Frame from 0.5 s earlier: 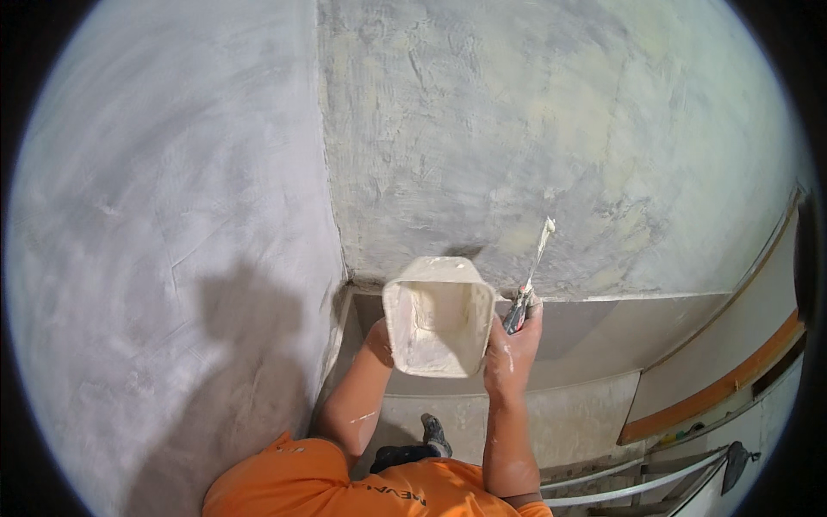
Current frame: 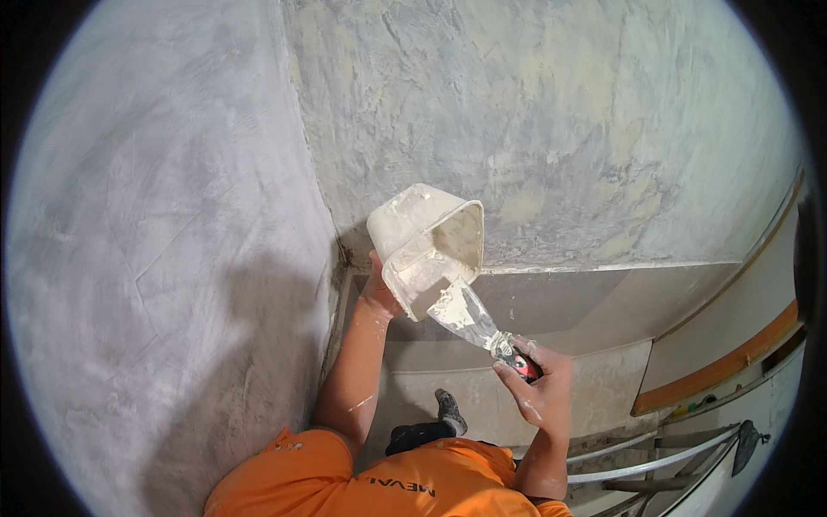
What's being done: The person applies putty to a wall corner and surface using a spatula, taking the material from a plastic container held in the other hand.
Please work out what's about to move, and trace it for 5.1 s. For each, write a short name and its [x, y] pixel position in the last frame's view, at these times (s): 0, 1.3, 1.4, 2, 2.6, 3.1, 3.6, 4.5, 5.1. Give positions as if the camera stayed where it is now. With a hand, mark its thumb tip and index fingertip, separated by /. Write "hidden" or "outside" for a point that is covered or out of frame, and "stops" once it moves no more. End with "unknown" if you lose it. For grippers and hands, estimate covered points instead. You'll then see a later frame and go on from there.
white plastic putty container: [426, 248] [383, 241] [385, 238] [397, 232] [382, 233] [397, 238] [405, 245] [426, 259] [427, 266]
metal putty spatula with black and red handle: [486, 333] [497, 289] [502, 284] [492, 295] [480, 233] [530, 293] [526, 291] [507, 315] [503, 280]
left hand: [373, 245]/[424, 230] [336, 251]/[369, 236] [340, 250]/[373, 233] [348, 244]/[387, 224] [340, 243]/[376, 228] [354, 244]/[395, 226] [361, 254]/[400, 236] [382, 260]/[416, 251] [389, 263]/[420, 255]
right hand: [501, 366]/[509, 342] [498, 302]/[501, 323] [502, 299]/[505, 321] [494, 304]/[495, 326] [483, 249]/[482, 277] [534, 306]/[531, 325] [527, 296]/[521, 321] [509, 325]/[498, 343] [503, 294]/[498, 317]

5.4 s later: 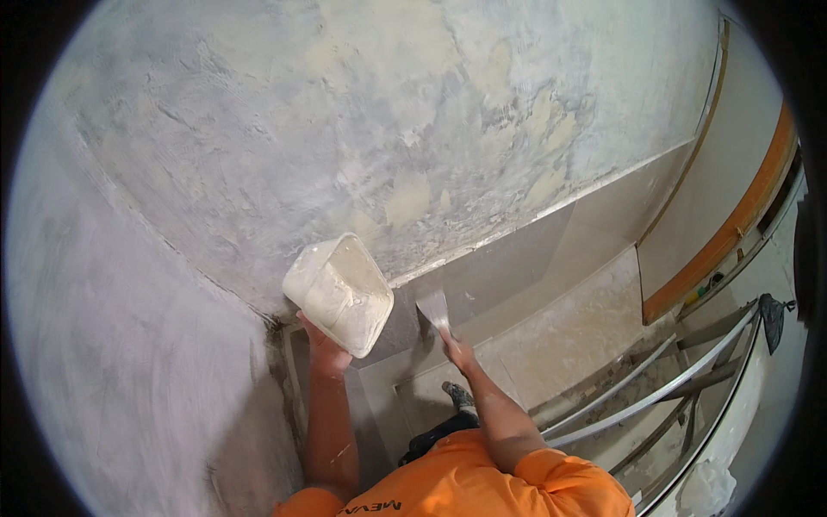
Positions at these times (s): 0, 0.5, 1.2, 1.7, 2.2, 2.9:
white plastic putty container: [339, 292] [337, 299] [344, 300] [339, 298] [339, 292] [366, 281]
metal putty spatula with black and red handle: [438, 319] [441, 285] [529, 283] [492, 279] [439, 311] [432, 339]
left hand: [297, 319]/[327, 291] [299, 323]/[326, 286] [300, 315]/[335, 291] [296, 316]/[328, 291] [298, 307]/[330, 285] [327, 303]/[348, 279]
right hand: [442, 333]/[447, 347] [450, 297]/[449, 303] [529, 296]/[533, 300] [483, 301]/[487, 300] [443, 330]/[451, 311] [449, 368]/[446, 330]

